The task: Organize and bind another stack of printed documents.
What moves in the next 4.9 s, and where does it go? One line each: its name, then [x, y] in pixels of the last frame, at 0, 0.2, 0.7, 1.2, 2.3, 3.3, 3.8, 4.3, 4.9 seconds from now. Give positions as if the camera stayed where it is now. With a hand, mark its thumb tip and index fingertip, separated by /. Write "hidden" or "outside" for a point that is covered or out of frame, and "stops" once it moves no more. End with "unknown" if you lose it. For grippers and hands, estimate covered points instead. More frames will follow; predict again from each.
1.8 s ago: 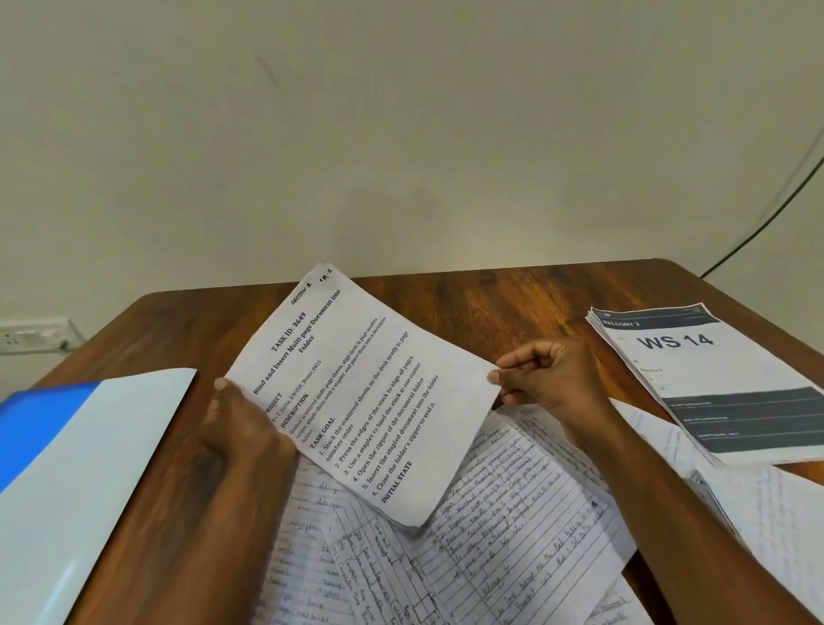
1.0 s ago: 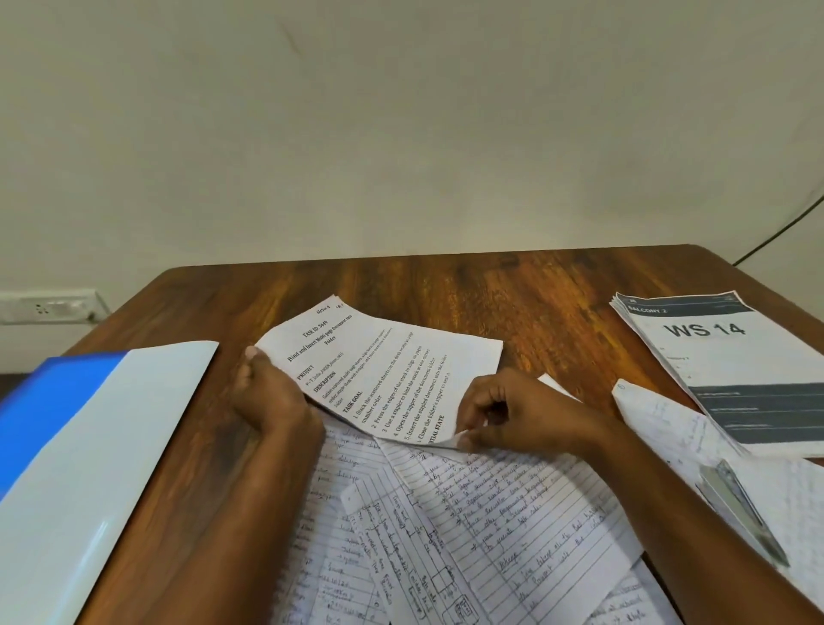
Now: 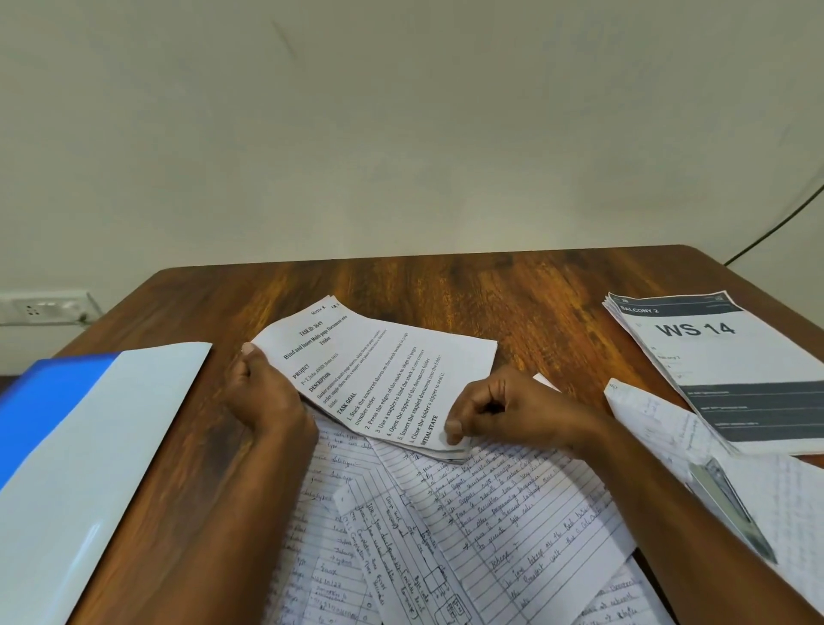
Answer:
stack of printed task sheets: [376, 375] [375, 375] [374, 370] [375, 355] [442, 474] [453, 480] [445, 453] [440, 461] [416, 508]
small metal stapler: [731, 506] [731, 506] [731, 506] [731, 506] [582, 347] [498, 365] [524, 361] [519, 361] [470, 387]
left hand: [251, 344]/[276, 345] [248, 343]/[271, 346] [281, 346]/[283, 349] [282, 346]/[278, 344] [388, 357]/[404, 368] [401, 351]/[417, 361] [377, 346]/[380, 340] [385, 362]/[329, 314] [408, 358]/[419, 365]
right hand: [455, 431]/[449, 429] [450, 447]/[443, 428] [439, 462]/[436, 438] [662, 430]/[682, 394] [579, 316]/[566, 309] [468, 367]/[477, 348] [495, 362]/[494, 345] [484, 360]/[487, 343] [440, 395]/[440, 379]

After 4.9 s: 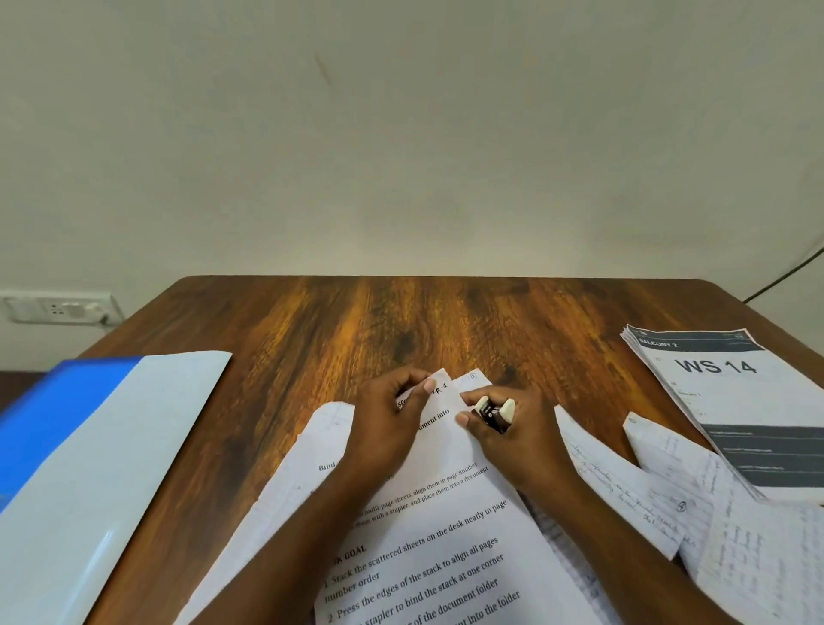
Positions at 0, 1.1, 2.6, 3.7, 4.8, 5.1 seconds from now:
stack of printed task sheets: [431, 535] [438, 551] [434, 556] [427, 550] [482, 461] [487, 423]
small metal stapler: [494, 414] [493, 418] [490, 420] [545, 411] hidden hidden
left hand: [429, 380]/[439, 388] [458, 405]/[459, 409] [459, 411]/[466, 402] [446, 419]/[450, 399] [391, 368]/[376, 357] [408, 380]/[365, 345]
right hand: [459, 420]/[462, 403] [470, 452]/[468, 405] [463, 435]/[464, 411] [519, 424]/[539, 402] [529, 406]/[523, 404] [554, 381]/[550, 377]

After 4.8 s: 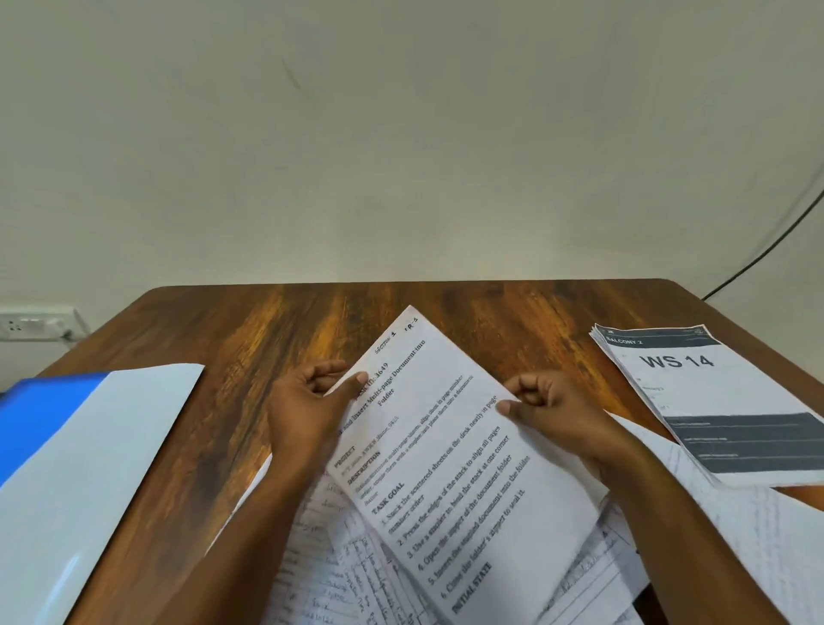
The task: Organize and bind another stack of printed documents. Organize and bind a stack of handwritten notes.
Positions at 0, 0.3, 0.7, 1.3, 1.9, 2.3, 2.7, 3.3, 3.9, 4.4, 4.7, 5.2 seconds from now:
stack of printed task sheets: [457, 464] [462, 425] [508, 367] [538, 325] [543, 338] [529, 343] stops
small metal stapler: hidden hidden hidden [528, 443] [528, 443] [528, 443] [528, 443] [528, 443] hidden hidden hidden [481, 429]
handwritten sheet with torn margin (page 1): [753, 528] [753, 528] [753, 528] [753, 528] [753, 528] [753, 528] [753, 528] [759, 566] [600, 526] [494, 527] [448, 520] [396, 530]
handwritten sheet with dense text (page 2): [599, 580] [599, 580] [599, 580] [599, 580] [599, 580] [599, 580] [492, 591] [421, 538] [359, 534] [354, 384] stops
left hand: [365, 375]/[349, 364] [381, 386]/[339, 353] [431, 406]/[436, 406] [474, 346]/[473, 348] [496, 360]/[486, 352] [458, 434]/[417, 387] [412, 455]/[378, 408] [355, 459]/[341, 408] [395, 446]/[371, 409] [383, 420]/[397, 417] [347, 416]/[367, 423] [329, 409]/[343, 414]
right hand: [501, 407]/[495, 406] [524, 382]/[520, 378] [563, 357]/[561, 355] [607, 365]/[615, 357] [617, 368]/[631, 362] [586, 366]/[600, 389] [569, 418]/[569, 412] [545, 482]/[548, 439] [441, 426]/[438, 418] [475, 383]/[481, 369] [476, 404]/[487, 394] [467, 440]/[450, 411]

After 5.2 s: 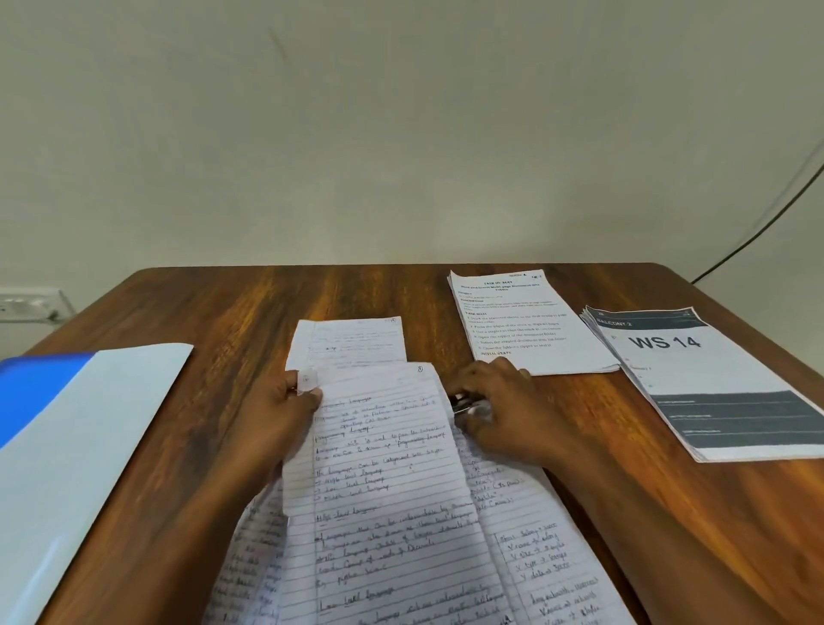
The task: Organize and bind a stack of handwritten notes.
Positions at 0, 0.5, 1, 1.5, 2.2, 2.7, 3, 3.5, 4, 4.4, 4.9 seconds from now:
small metal stapler: [471, 406] [552, 392] [563, 398] [579, 406] stops
handwritten sheet with torn margin (page 1): [386, 503] [391, 523] [388, 503] [493, 467] [490, 491] [402, 479] [370, 479] [340, 491] [366, 484] [318, 493] [344, 490]
handwritten sheet with dense text (page 2): [348, 348] [348, 348] [348, 348] [348, 348] [348, 348] [348, 348] [348, 348] [348, 348] [348, 348] [436, 365] [446, 363]
handwritten sheet with diagrams (page 3): hidden hidden hidden [353, 460] [350, 520] [524, 453] stops
handwritten sheet with two-column lists: [534, 535] [534, 535] [534, 535] [534, 535] [534, 535] [534, 535] [542, 534] [548, 525] [549, 569] stops
left hand: [320, 385]/[333, 390] [354, 407]/[353, 393] [351, 393]/[348, 380] [341, 362]/[387, 401] [409, 403]/[401, 380] [328, 366]/[340, 363] [296, 362]/[305, 365] [280, 367]/[289, 374] [292, 372]/[302, 372] [290, 365]/[299, 370] [306, 357]/[314, 358]
right hand: [457, 416]/[441, 388] [560, 414]/[564, 393] [454, 417]/[478, 416] [539, 356]/[532, 354] [482, 368]/[492, 386] [497, 361]/[499, 375] [504, 404]/[514, 383] [527, 387]/[533, 359] [431, 446]/[433, 406] [506, 393]/[518, 369] [497, 388]/[512, 363]

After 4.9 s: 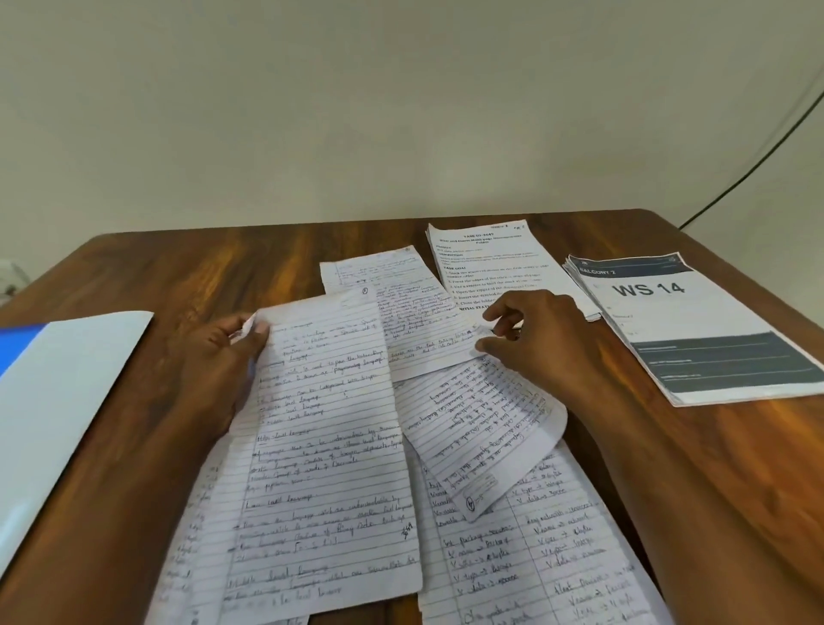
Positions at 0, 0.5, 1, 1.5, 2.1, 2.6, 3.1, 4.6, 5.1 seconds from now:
handwritten sheet with torn margin (page 1): [315, 451] [341, 402] [243, 443] [245, 445] [267, 442] [287, 436] [316, 430] [377, 411] [261, 397]
handwritten sheet with dense text (page 2): [412, 316] [391, 294] [390, 306] [395, 312] [393, 390] [449, 419] [445, 409] [397, 403] hidden
handwritten sheet with diagrams (page 3): [476, 425] [476, 425] [476, 425] [476, 425] [476, 425] [476, 425] [476, 425] [476, 425] [480, 388]
left hand: [269, 319]/[277, 319] [240, 313]/[260, 311] [183, 326]/[190, 339] [190, 323]/[193, 340] [223, 329]/[232, 336] [240, 329]/[253, 330] [256, 327]/[268, 327] [333, 342]/[336, 321] [211, 314]/[202, 311]
right hand: [472, 342]/[488, 316] [406, 394]/[392, 377] [376, 463]/[356, 417] [379, 391]/[376, 338] [366, 412]/[372, 386] [433, 400]/[444, 347] [425, 345]/[425, 354] [420, 331]/[412, 338] [362, 409]/[366, 365]

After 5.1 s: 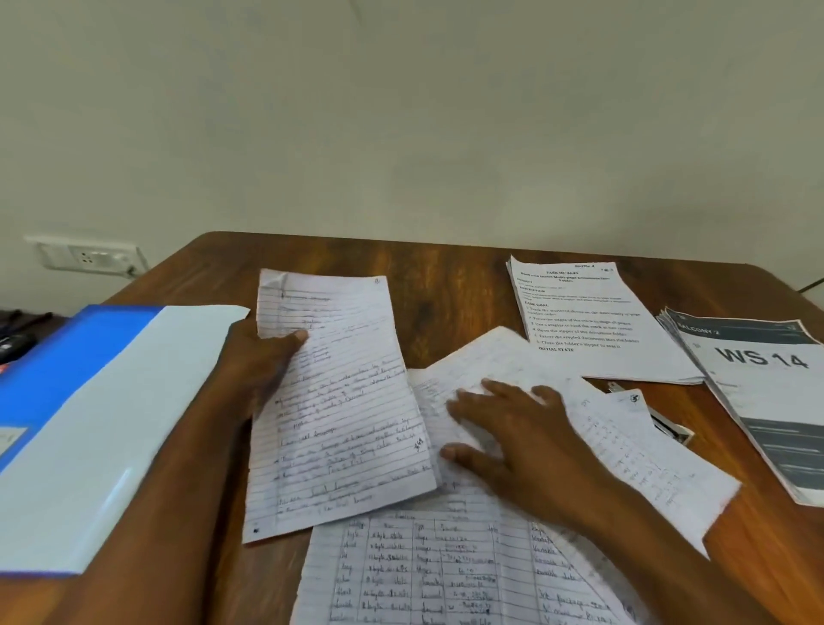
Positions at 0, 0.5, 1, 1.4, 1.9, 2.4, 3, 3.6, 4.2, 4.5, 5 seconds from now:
handwritten sheet with torn margin (page 1): [337, 406] [332, 407] [328, 404] [332, 410] [332, 411] [332, 410] [336, 401] [318, 395] [323, 396] [328, 398] [356, 400]
handwritten sheet with diagrams (page 3): [599, 451] [637, 475] [618, 478] [611, 474] [560, 473] [535, 464] [531, 475] [515, 503] [527, 471] [535, 470] [521, 417]
handwritten sheet with a table: [412, 548] [412, 548] [389, 540] [393, 552] [393, 552] [393, 552] [393, 552] [393, 552] [393, 552] [393, 552] hidden
left hand: [307, 321]/[298, 316] [306, 330]/[299, 323] [301, 333]/[294, 326] [310, 333]/[299, 323] [318, 333]/[310, 321] [320, 334]/[310, 321] [312, 326]/[300, 320] [288, 322]/[280, 319] [294, 319]/[288, 315] [298, 321]/[293, 318] [344, 311]/[332, 299]
right hand: [445, 441]/[447, 394] [439, 443]/[460, 404] [411, 494]/[397, 420] [456, 434]/[479, 385] [508, 415]/[524, 397] [506, 407]/[536, 395] [430, 466]/[437, 395] [468, 441]/[477, 384] [491, 403]/[519, 391] [501, 399]/[507, 385] [559, 349]/[563, 344]

